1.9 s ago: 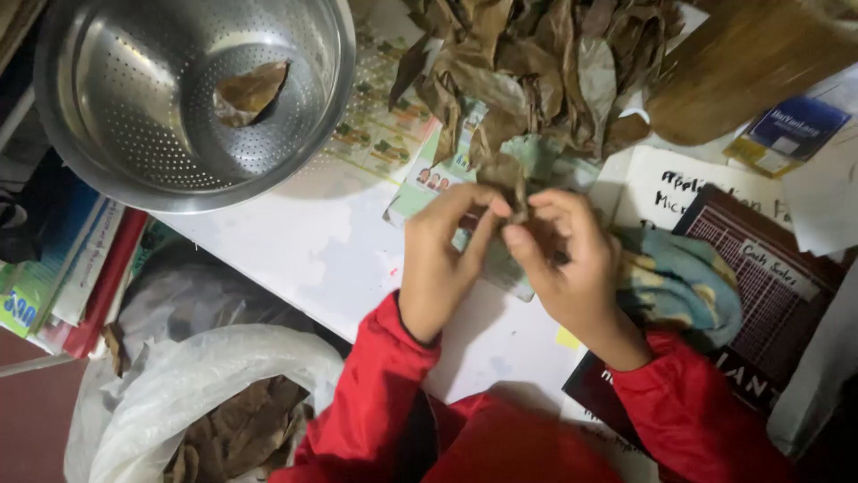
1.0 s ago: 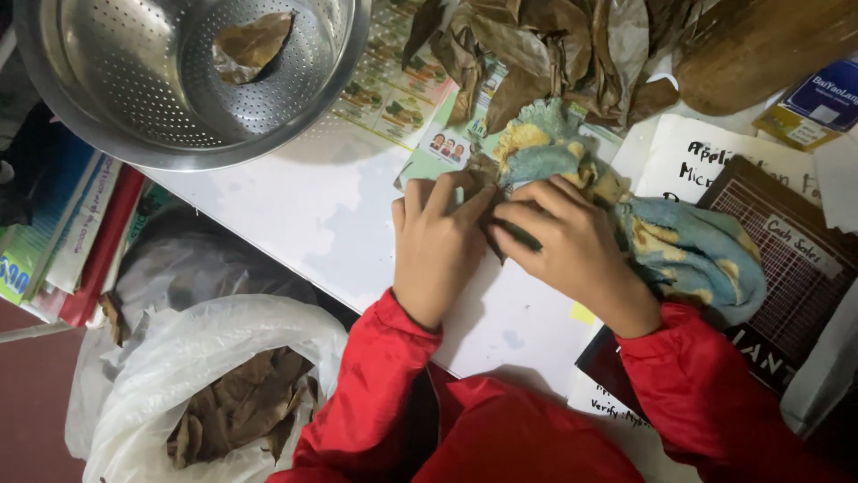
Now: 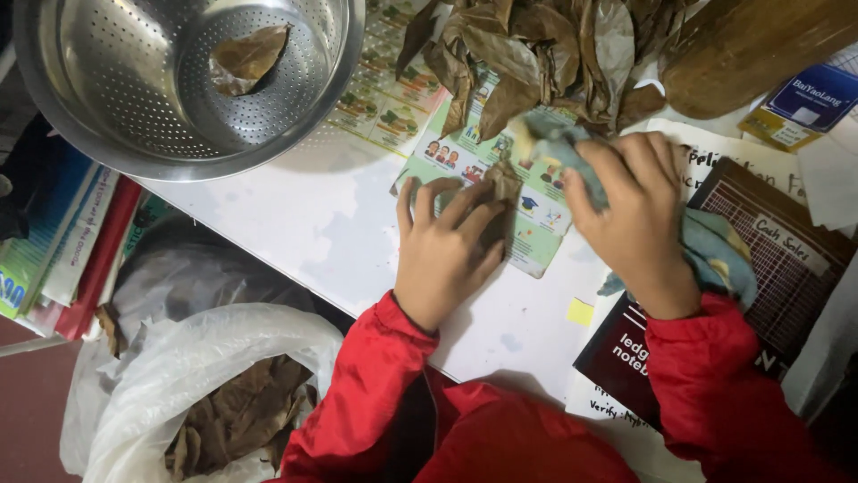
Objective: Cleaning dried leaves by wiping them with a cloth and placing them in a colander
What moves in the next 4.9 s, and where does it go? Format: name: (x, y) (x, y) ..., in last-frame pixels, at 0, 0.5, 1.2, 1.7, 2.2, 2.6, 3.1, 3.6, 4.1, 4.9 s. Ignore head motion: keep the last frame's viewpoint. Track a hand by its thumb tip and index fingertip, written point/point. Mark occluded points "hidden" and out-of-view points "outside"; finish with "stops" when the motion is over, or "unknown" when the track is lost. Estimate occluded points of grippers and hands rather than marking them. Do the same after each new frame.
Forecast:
blue and yellow patterned cloth: (690, 239) (674, 244) (666, 242) (646, 236) (644, 226) (653, 224) (689, 249) (715, 258) (668, 249) (647, 224)
tan dried leaf: (501, 201) (497, 212) (495, 219) (475, 230) (474, 234) (495, 218) (497, 225) (496, 246) (496, 254) (472, 242)
left hand: (505, 242)/(494, 211) (470, 222)/(482, 215) (487, 246)/(468, 223) (485, 245)/(466, 225) (487, 246)/(464, 226) (484, 254)/(466, 226) (476, 232)/(476, 230) (508, 277)/(496, 217) (501, 281)/(488, 182) (473, 284)/(485, 262)
right hand: (574, 163)/(585, 147) (545, 214)/(515, 209) (519, 199)/(513, 188) (509, 214)/(496, 211) (496, 207)/(490, 210) (521, 190)/(514, 190) (519, 215)/(522, 202) (563, 230)/(549, 211) (515, 222)/(502, 225) (516, 219)/(491, 216)

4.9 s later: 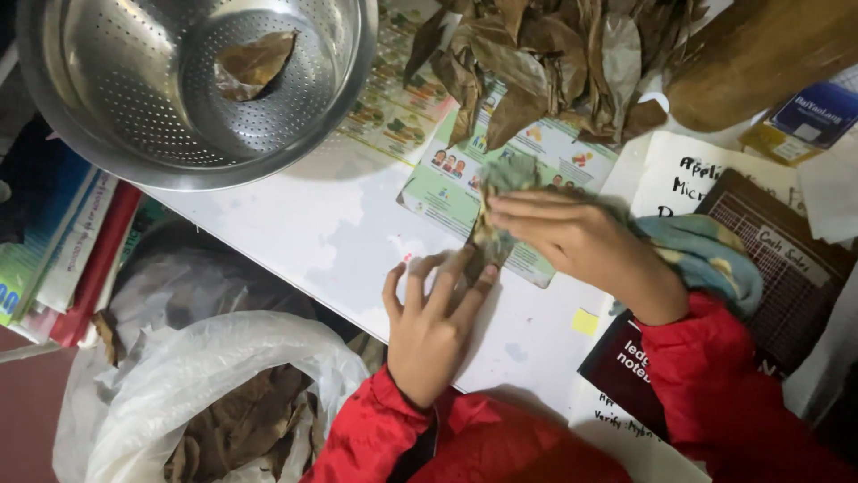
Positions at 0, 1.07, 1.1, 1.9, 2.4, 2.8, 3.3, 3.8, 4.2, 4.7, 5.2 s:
blue and yellow patterned cloth: (664, 244) (661, 247) (657, 246) (695, 256) (692, 256) (677, 250) (652, 249) (648, 249) (653, 249) (712, 263) (700, 255)
tan dried leaf: (480, 252) (485, 240) (479, 241) (517, 241) (505, 228) (487, 244) (487, 236) (527, 191) (530, 190) (517, 215) (519, 239)
left hand: (480, 295)/(493, 272) (490, 289)/(489, 270) (489, 288)/(488, 270) (483, 273)/(483, 267) (467, 255)/(474, 248) (483, 252)/(475, 243) (493, 295)/(488, 254) (492, 286)/(480, 257) (484, 280)/(480, 251) (492, 244)/(476, 228) (504, 255)/(519, 258)
right hand: (524, 231)/(500, 228) (523, 238)/(498, 226) (519, 247)/(490, 238) (599, 162)/(596, 149) (567, 181)/(557, 177) (514, 234)/(506, 239) (494, 243)/(484, 247) (489, 243)/(470, 233) (478, 242)/(466, 232) (566, 184)/(552, 160) (522, 223)/(526, 223)

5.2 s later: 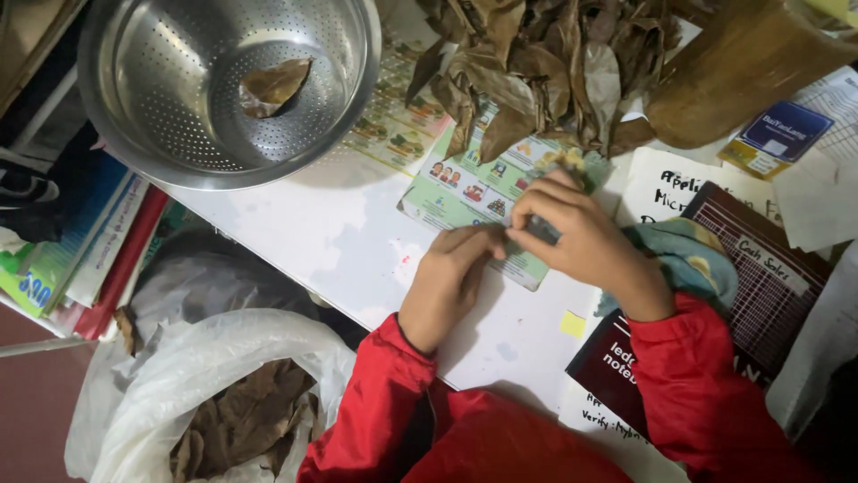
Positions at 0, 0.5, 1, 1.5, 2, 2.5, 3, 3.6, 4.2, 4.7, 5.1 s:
blue and yellow patterned cloth: (670, 252) (671, 256) (664, 254) (664, 254) (662, 252) (639, 251) (636, 254) (643, 246) (649, 250) (654, 250) (670, 252)
tan dried leaf: (507, 239) (499, 229) (504, 216) (501, 216) (499, 219) (497, 240) (491, 238) (494, 227) (495, 224) (357, 145) (308, 72)
left hand: (493, 253)/(507, 256) (485, 251)/(508, 209) (499, 246)/(498, 195) (486, 231)/(491, 199) (494, 240)/(497, 224) (495, 255)/(490, 256) (488, 279)/(490, 273) (485, 285)/(488, 268) (488, 275)/(487, 276) (346, 226)/(345, 218) (408, 116)/(411, 113)
right hand: (510, 225)/(514, 224) (526, 195)/(542, 174) (511, 218)/(507, 193) (504, 228)/(510, 197) (541, 198)/(550, 174) (503, 213)/(493, 202) (497, 204)/(492, 191) (503, 178)/(505, 176) (510, 175)/(517, 168) (532, 168)/(535, 163) (540, 189)/(551, 193)

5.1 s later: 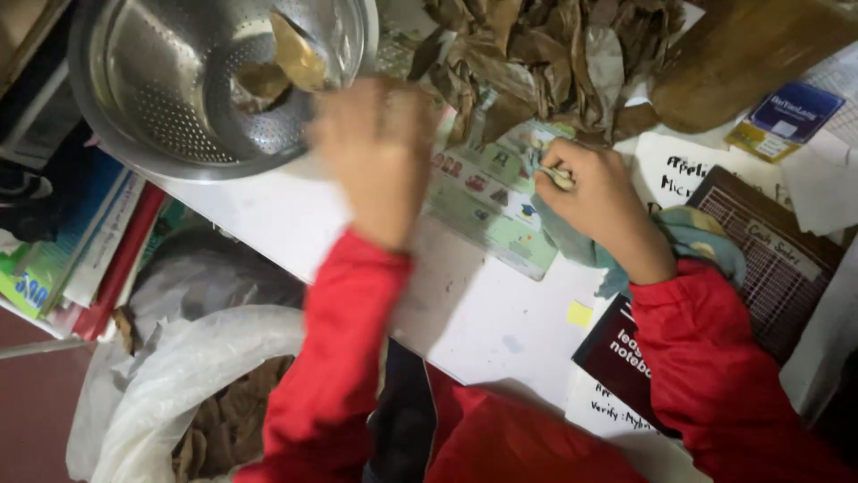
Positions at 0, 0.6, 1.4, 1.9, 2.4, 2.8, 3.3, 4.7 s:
blue and yellow patterned cloth: (677, 235) (681, 241) (631, 230) (625, 228) (654, 220) (651, 219) (656, 215) (646, 216)
olive-brown oval dried leaf: (507, 115) (516, 121) (481, 225) (477, 230) (484, 215) (485, 216) (487, 211) (472, 214)
left hand: (405, 100)/(408, 97) (488, 126)/(494, 122) (496, 292)/(479, 257) (488, 300)/(476, 256) (486, 299)/(477, 256) (498, 308)/(481, 267) (495, 301)/(480, 263) (525, 265)/(490, 214)
right hand: (541, 175)/(553, 178) (538, 177)/(547, 165) (491, 195)/(486, 189) (489, 217)/(486, 218) (509, 178)/(500, 174) (508, 190)/(526, 206) (503, 179)/(506, 187) (520, 195)/(515, 193)

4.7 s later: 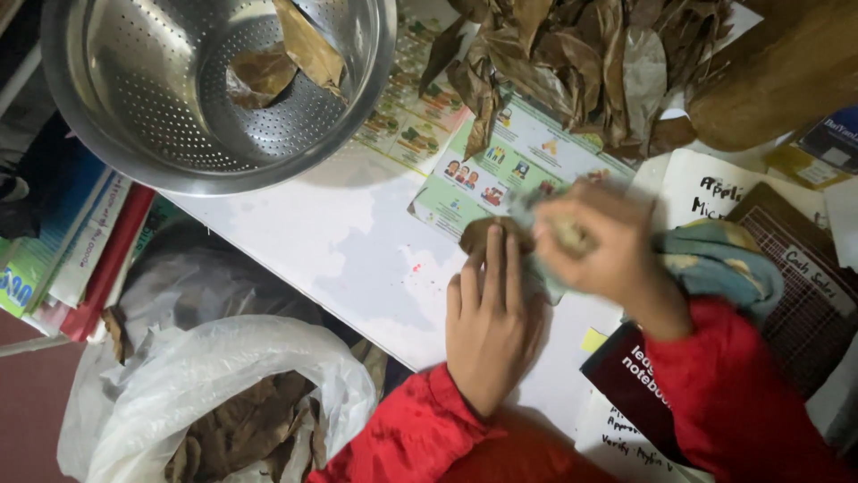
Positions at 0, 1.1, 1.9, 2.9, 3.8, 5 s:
blue and yellow patterned cloth: (686, 258) (676, 241) (679, 248) (691, 251) (749, 280) (715, 258)
olive-brown oval dried leaf: (491, 236) (501, 244) (495, 246) (494, 248) (521, 223) (268, 46)
left hand: (544, 293)/(510, 238) (514, 306)/(503, 264) (518, 307)/(506, 264) (520, 313)/(507, 269) (502, 256)/(487, 262) (249, 54)/(237, 101)
right hand: (545, 221)/(540, 219) (534, 201)/(538, 209) (529, 211)/(523, 203) (533, 220)/(528, 211) (637, 196)/(645, 189) (562, 175)/(569, 170)

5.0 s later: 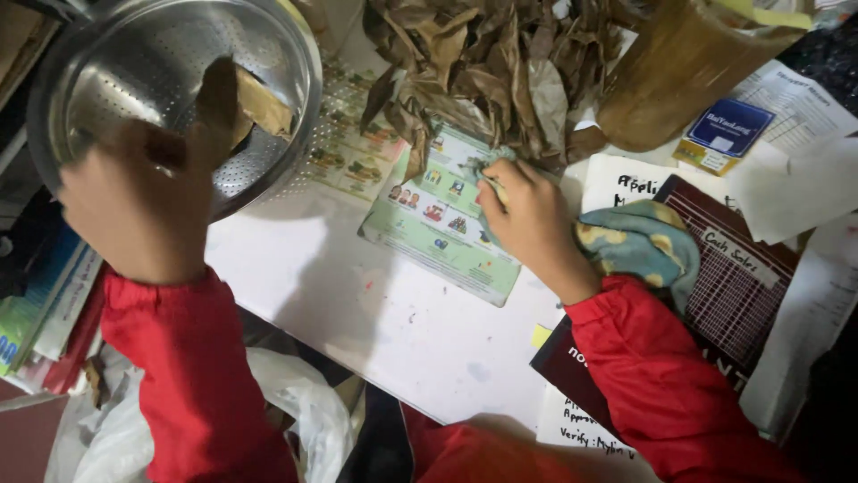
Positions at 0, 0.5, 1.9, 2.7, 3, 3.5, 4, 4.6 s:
blue and yellow patterned cloth: (627, 241) (616, 238) (598, 243) (586, 240) (578, 242) (592, 238) (607, 243) (595, 245)
olive-brown oval dried leaf: (219, 105) (240, 145) stops
small brown dried leaf: hidden hidden (443, 262) (436, 256) (435, 268) (439, 249) (449, 252) (431, 245)
left hand: (193, 110)/(187, 149) (445, 114)/(439, 118) (437, 276)/(443, 263) (443, 300)/(438, 269) (443, 299)/(437, 275) (440, 300)/(438, 272) (450, 272)/(449, 250) (445, 309)/(432, 273)
right hand: (487, 186)/(491, 180) (486, 184)/(490, 179) (461, 238)/(449, 232) (439, 235)/(441, 239) (433, 254)/(446, 265) (452, 216)/(460, 223) (493, 176)/(490, 166) (451, 230)/(452, 226)

